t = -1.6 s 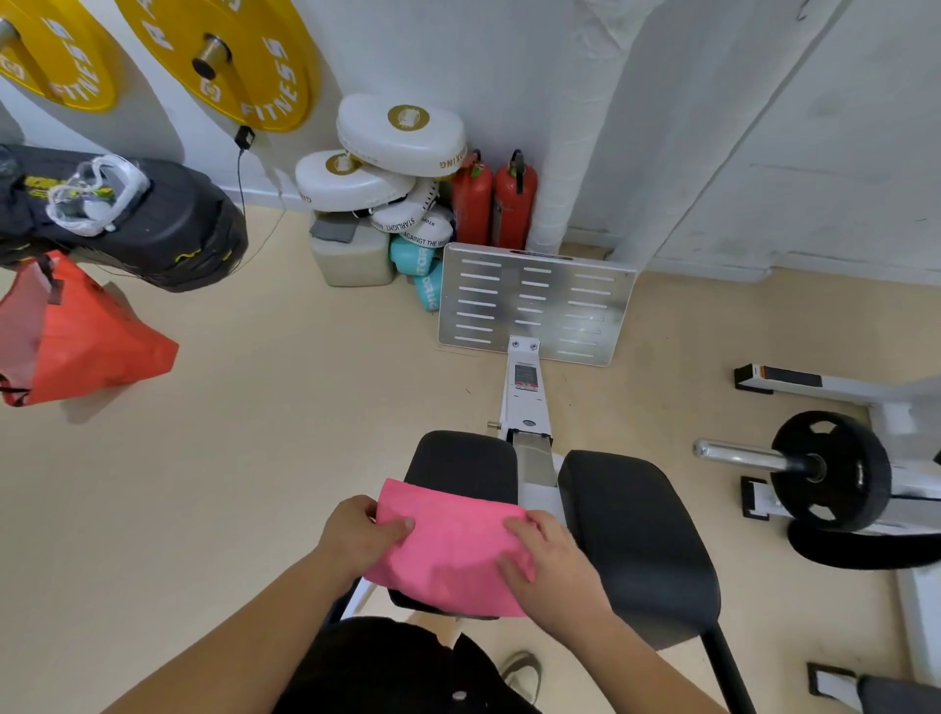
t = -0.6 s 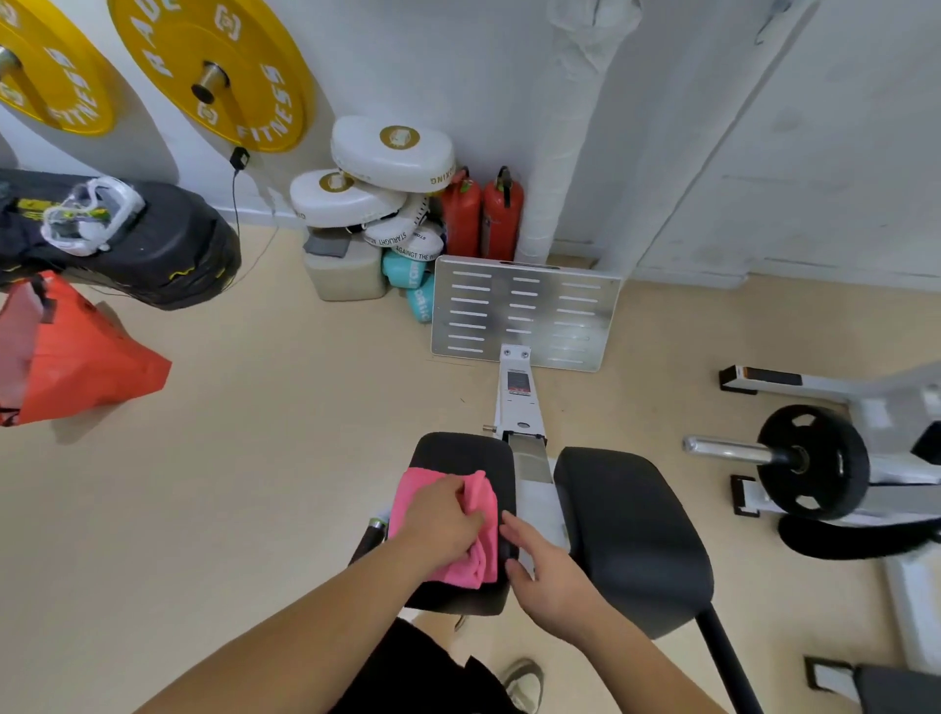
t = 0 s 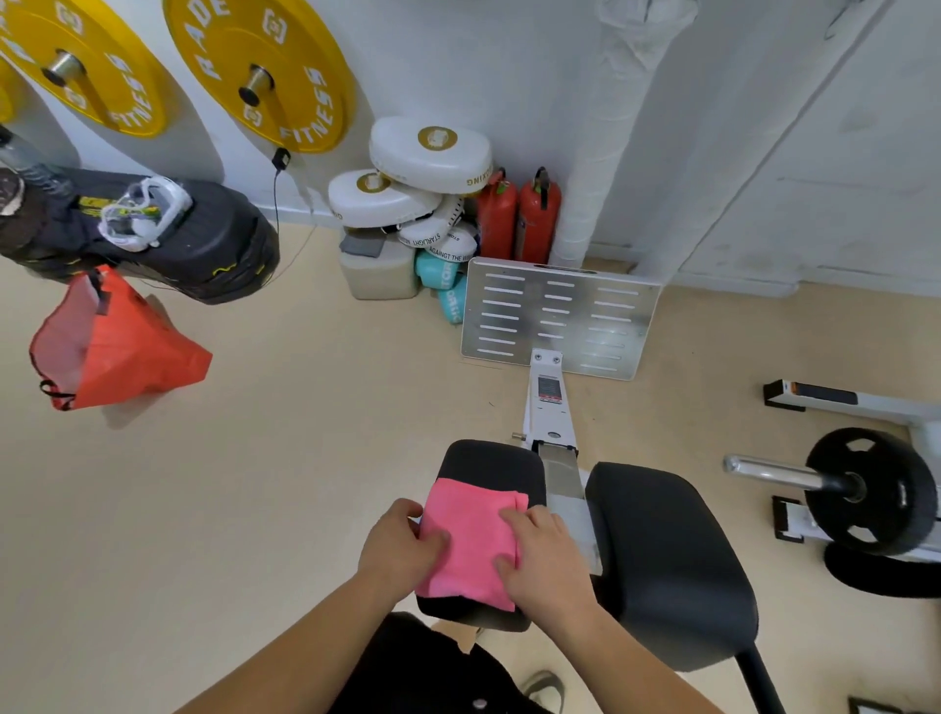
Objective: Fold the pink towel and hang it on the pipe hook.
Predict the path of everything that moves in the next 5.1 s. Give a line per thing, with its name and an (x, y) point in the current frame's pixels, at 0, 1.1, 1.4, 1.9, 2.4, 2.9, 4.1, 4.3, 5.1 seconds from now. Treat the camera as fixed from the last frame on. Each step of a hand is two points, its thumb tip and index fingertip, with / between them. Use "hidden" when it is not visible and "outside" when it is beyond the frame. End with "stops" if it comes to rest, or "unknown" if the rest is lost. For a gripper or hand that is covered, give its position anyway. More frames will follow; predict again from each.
small bright pink towel: (473, 540) (507, 541) (518, 541) outside (330, 623) (37, 361) outside outside (645, 8)
left hand: (441, 533)/(425, 517) (512, 538)/(497, 497) (522, 543)/(502, 510) outside (238, 698)/(234, 626) outside outside outside outside
right hand: (501, 554)/(500, 509) (556, 575)/(537, 517) (557, 583)/(548, 526) outside (360, 648)/(385, 587) (51, 354)/(31, 317) outside outside outside

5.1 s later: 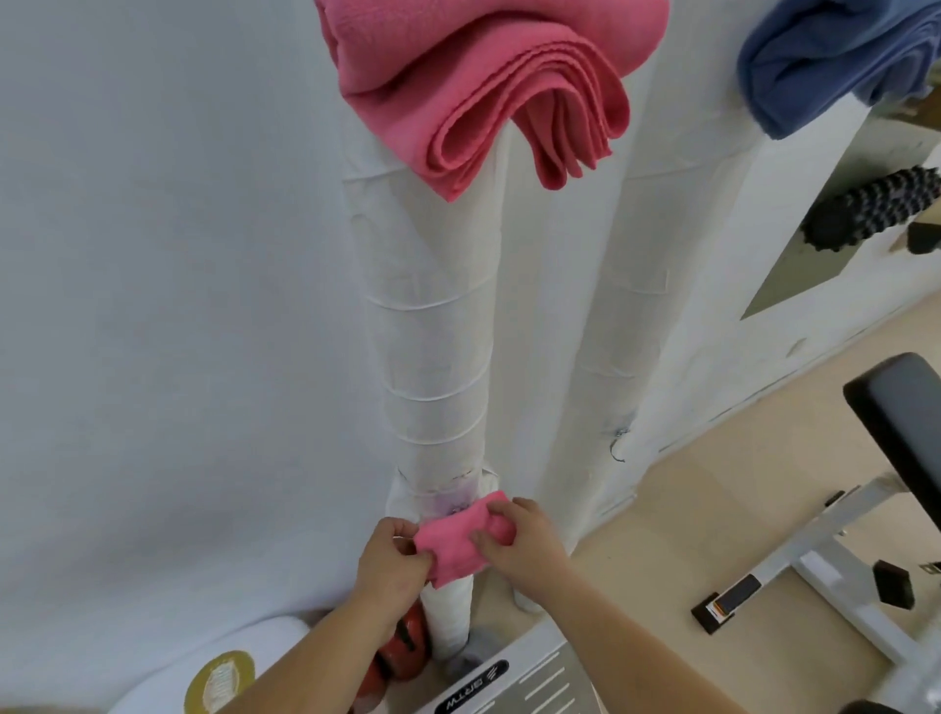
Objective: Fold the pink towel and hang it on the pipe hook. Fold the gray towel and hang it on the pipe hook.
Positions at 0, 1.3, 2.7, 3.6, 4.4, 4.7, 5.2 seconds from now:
left hand: (429, 561)/(421, 539) (445, 565)/(456, 541) outside outside (455, 669)/(458, 664) (449, 678)/(454, 669) (465, 682)/(475, 656)
right hand: (477, 537)/(482, 510) (501, 535)/(491, 515) outside outside (501, 700)/(495, 702) (473, 675)/(481, 665) (486, 668)/(491, 682)

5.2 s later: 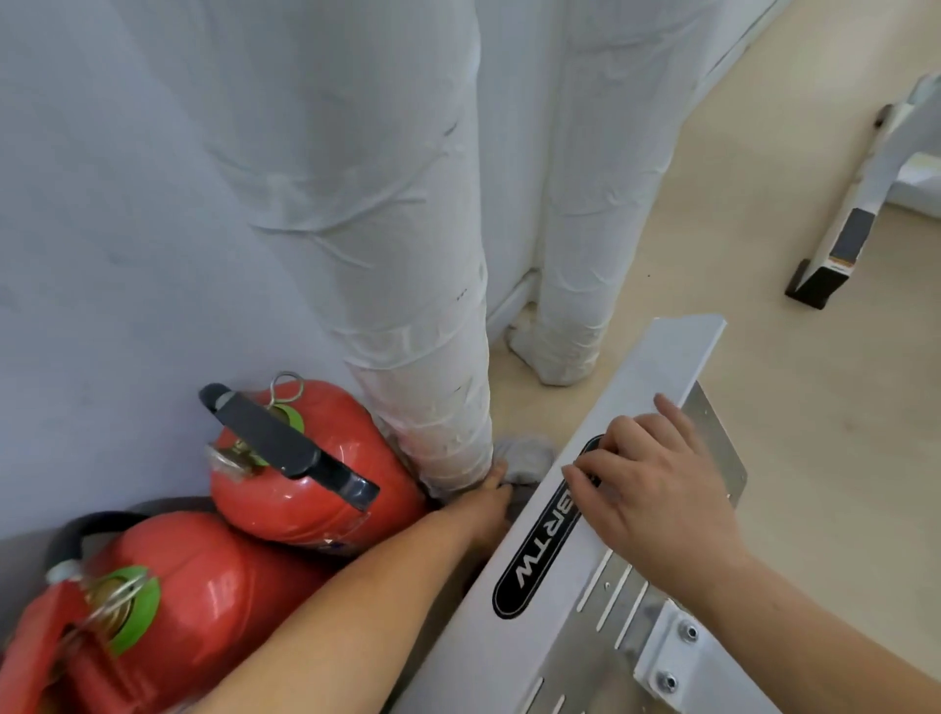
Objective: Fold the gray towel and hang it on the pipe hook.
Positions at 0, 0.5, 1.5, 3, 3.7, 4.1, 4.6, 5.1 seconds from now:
gray towel: (522, 462) (482, 519) hidden hidden hidden hidden hidden hidden
left hand: (518, 518)/(516, 475) (453, 521)/(463, 538) unknown
right hand: (578, 461)/(597, 484) (597, 509)/(584, 468) unknown

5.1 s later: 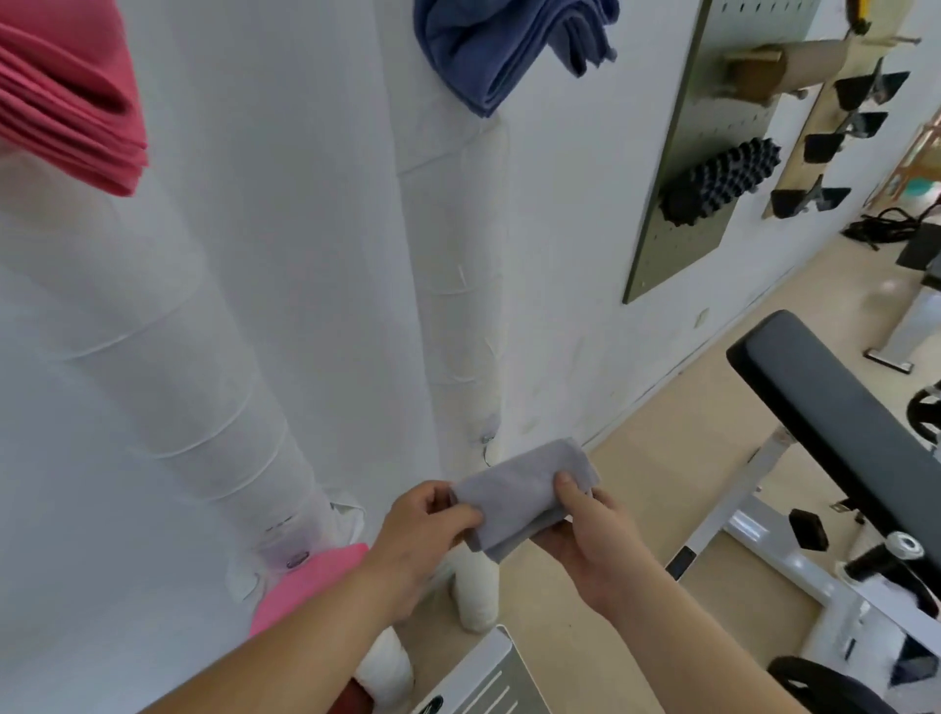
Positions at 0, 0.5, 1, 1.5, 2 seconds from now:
gray towel: (522, 498) (496, 458) (492, 466) (492, 468) (499, 464)
left hand: (480, 521)/(475, 509) (461, 480)/(463, 464) (465, 484)/(477, 472) (498, 489)/(493, 453) (483, 473)/(479, 471)
right hand: (556, 477)/(548, 480) (523, 444)/(538, 417) (497, 447)/(499, 453) (510, 456)/(492, 460) (528, 466)/(503, 436)

